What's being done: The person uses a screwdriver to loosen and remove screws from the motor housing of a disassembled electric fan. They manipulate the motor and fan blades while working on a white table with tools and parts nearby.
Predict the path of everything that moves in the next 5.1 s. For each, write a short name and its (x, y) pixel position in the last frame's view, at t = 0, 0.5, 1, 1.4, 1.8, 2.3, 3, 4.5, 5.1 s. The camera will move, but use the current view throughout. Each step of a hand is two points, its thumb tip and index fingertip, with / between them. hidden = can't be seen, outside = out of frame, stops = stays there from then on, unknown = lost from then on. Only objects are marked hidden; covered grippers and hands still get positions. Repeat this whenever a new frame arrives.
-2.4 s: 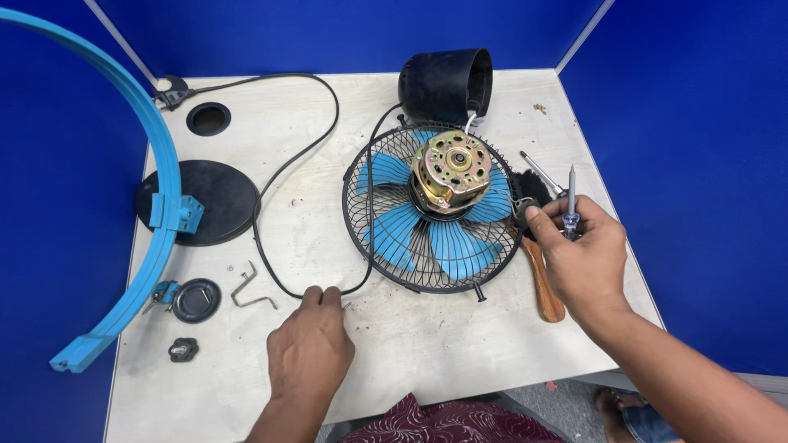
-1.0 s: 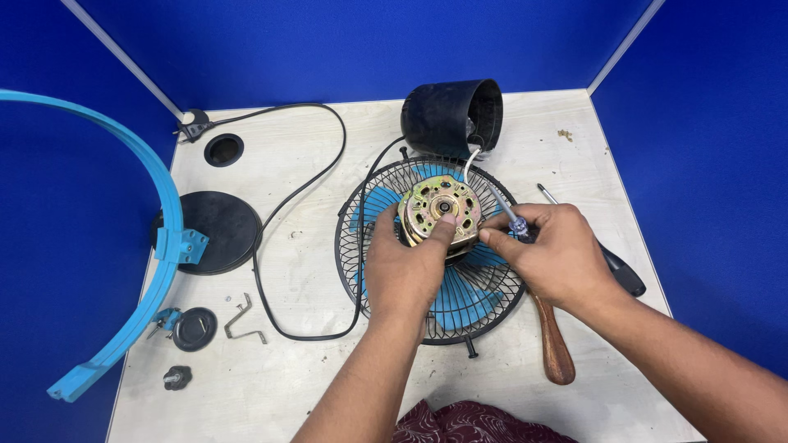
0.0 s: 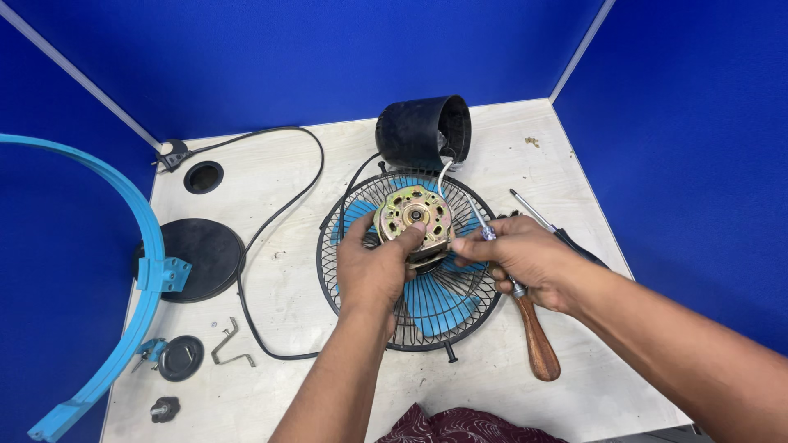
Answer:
clear-handled tester screwdriver: (489, 234) (554, 255) (569, 291) stops
black-handled screwdriver: (563, 236) (563, 236) (562, 239) (582, 189) (521, 171) (517, 178) (513, 182) (480, 193) (469, 195)
left hand: (426, 225)/(379, 214) (380, 240)/(363, 249) (454, 274)/(456, 278) (446, 266)/(449, 271) (440, 257)/(445, 263) (441, 256)/(445, 263) (442, 256)/(446, 264) stops
right hand: (454, 244)/(467, 256) (552, 266)/(559, 243) (568, 264)/(588, 237) (586, 186)/(616, 168) (522, 163)/(544, 96) (521, 171)/(540, 105) (518, 180)/(535, 114) (493, 157)/(466, 100) (470, 151)/(458, 104)

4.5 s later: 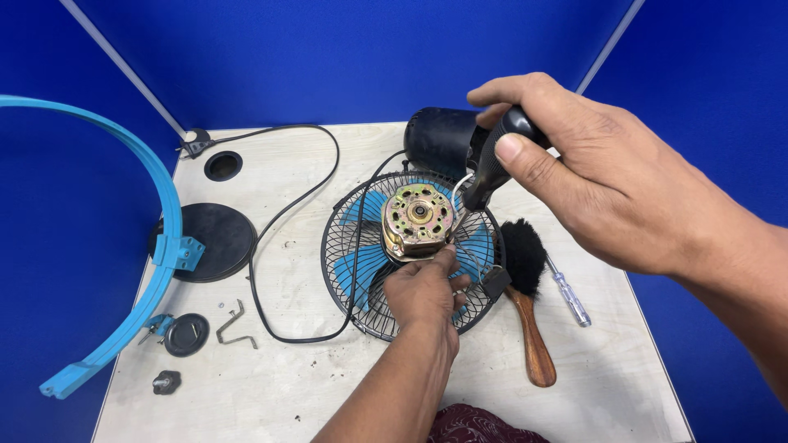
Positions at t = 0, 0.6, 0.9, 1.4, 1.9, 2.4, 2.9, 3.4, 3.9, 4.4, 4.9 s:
black-handled screwdriver: (488, 176) (479, 178) (471, 187) (476, 178) (472, 179) (483, 176) (490, 172) (487, 170) (489, 167) (482, 186) (483, 176)
right hand: (502, 147)/(481, 94) (482, 140)/(474, 98) (460, 157)/(478, 131) (472, 130)/(459, 107) (483, 163)/(448, 105) (499, 134)/(477, 92) (515, 107)/(488, 85) (505, 153)/(480, 102) (508, 144)/(496, 81) (509, 162)/(514, 127) (483, 144)/(483, 88)

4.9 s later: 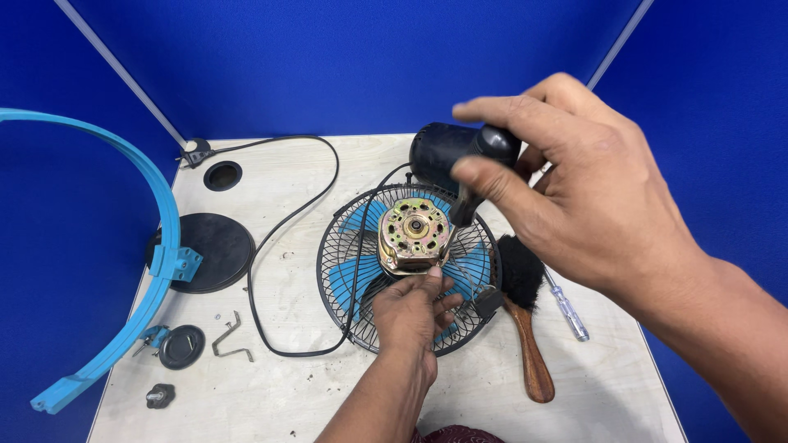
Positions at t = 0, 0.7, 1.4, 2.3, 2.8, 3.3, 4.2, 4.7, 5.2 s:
black-handled screwdriver: (469, 199) (477, 190) (471, 189) (486, 186) (485, 185) (503, 188) (587, 222) (570, 253) (556, 254)
fan motor with blue blades and wire cage: (410, 261) (407, 260) (410, 261) (413, 260) (412, 261) (412, 262) (410, 259) (410, 265) (400, 277)
left hand: (437, 269)/(443, 278) (437, 269)/(441, 277) (437, 269)/(442, 277) (391, 263)/(399, 271) (383, 228)/(361, 251) (407, 230)/(393, 256) (400, 213)/(368, 239) (405, 225)/(381, 251) (366, 253)/(363, 273)
right hand: (468, 169)/(468, 113) (485, 173)/(474, 112) (496, 145)/(483, 118) (502, 169)/(489, 111) (506, 174)/(479, 98) (507, 156)/(526, 127) (612, 235)/(634, 234) (574, 283)/(602, 276) (524, 295)/(531, 288)

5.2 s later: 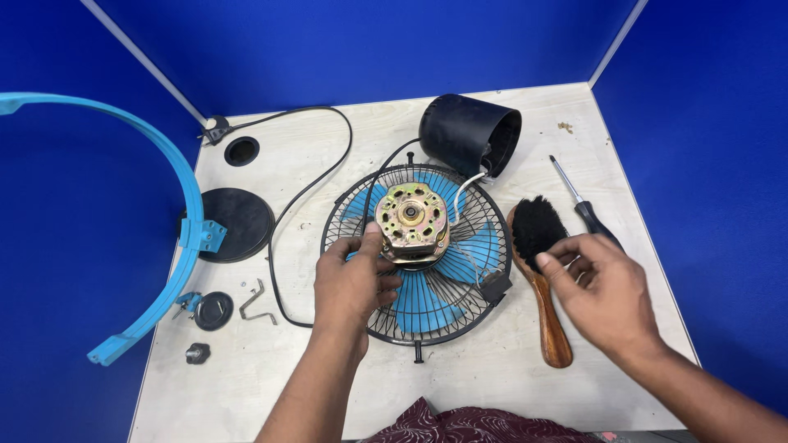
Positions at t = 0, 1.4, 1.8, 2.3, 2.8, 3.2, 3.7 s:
bent metal bracket: (250, 305) (251, 301) (261, 311) (252, 311) (283, 307) (294, 300) (295, 293)
left hand: (377, 225)/(377, 244) (269, 310)/(250, 309) (267, 320)/(263, 326) (276, 308)/(272, 317) (242, 324)/(222, 308) (164, 330)/(160, 303) (195, 356)/(203, 324)
right hand: (544, 266)/(554, 259) (433, 305)/(441, 282) (415, 298)/(420, 277) (299, 346)/(296, 308) (326, 320)/(328, 309) (335, 318)/(338, 308) (335, 314)/(339, 305)

